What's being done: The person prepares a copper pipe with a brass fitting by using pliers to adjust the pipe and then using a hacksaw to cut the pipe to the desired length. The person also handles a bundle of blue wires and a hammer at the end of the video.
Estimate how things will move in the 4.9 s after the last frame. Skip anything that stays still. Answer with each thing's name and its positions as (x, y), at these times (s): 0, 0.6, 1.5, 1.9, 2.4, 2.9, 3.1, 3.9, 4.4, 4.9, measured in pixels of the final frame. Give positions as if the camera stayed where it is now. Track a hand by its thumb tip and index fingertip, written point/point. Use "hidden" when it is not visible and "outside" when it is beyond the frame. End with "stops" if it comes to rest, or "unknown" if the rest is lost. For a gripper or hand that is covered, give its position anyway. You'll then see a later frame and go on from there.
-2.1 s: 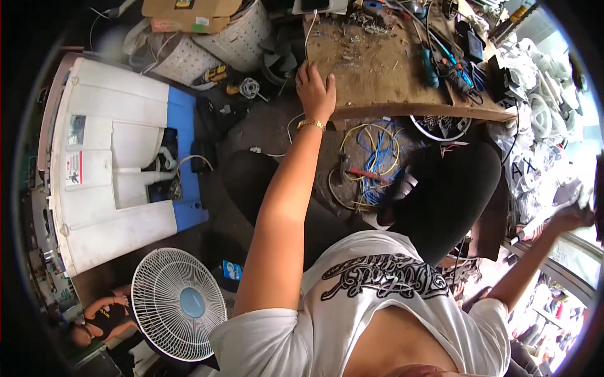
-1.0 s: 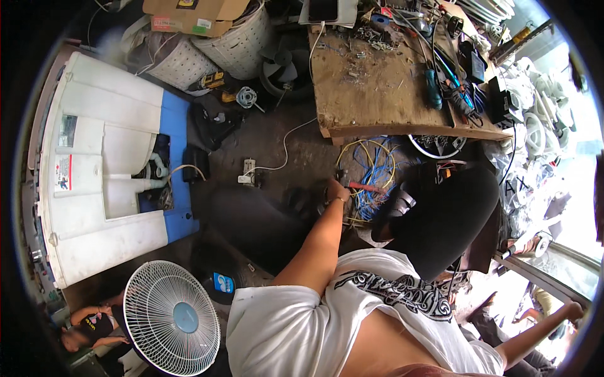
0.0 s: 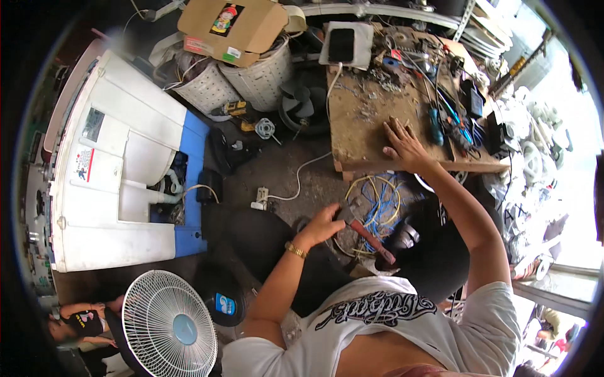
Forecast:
red-handled claw hammer: (364, 234) (358, 217) (363, 211) (360, 213) (361, 209) (334, 177) (361, 138) (377, 122) stops
bundle of blue and yellow wires: (377, 209) (377, 209) (377, 209) (377, 209) (377, 209) (377, 209) (377, 209) (377, 209) (371, 234) (366, 208)
left hand: (343, 225)/(345, 218) (341, 216)/(343, 207) (334, 209)/(336, 202) (334, 212)/(336, 205) (332, 209)/(334, 204) (319, 181)/(319, 175) (348, 136)/(347, 133) (371, 259)/(369, 252) (343, 255)/(345, 247) (341, 259)/(337, 239)
right hand: (383, 150)/(387, 124) (363, 111)/(366, 92) (350, 129)/(352, 104) (330, 109)/(332, 87) (362, 123)/(364, 98) (392, 122)/(392, 103) (428, 136)/(426, 118) (374, 208)/(376, 185) (369, 254)/(365, 236) (374, 197)/(374, 186)

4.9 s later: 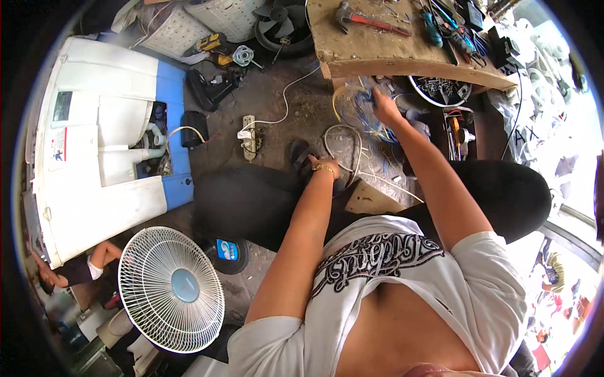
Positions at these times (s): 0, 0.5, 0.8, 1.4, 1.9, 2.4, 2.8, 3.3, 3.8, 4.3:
bundle of blue and yellow wires: (367, 113) (373, 107) (379, 97) (398, 94) (401, 100) (409, 100) (392, 119) (365, 102) (317, 91) (317, 95)
left hand: (344, 177)/(337, 155) (372, 131)/(340, 103) (369, 130)/(335, 108) (403, 168)/(383, 132) (376, 141)/(369, 125) (387, 130)/(380, 124) (366, 118)/(373, 126) (339, 100)/(334, 101) (284, 100)/(283, 105) (313, 101)/(305, 102)
right hand: (374, 105)/(373, 93) (385, 113)/(391, 106) (397, 107)/(396, 97) (398, 129)/(402, 114) (380, 146)/(385, 129) (380, 137)/(381, 129) (361, 143)/(359, 133) (372, 103)/(369, 101) (371, 145)/(369, 131) (373, 140)/(372, 138)

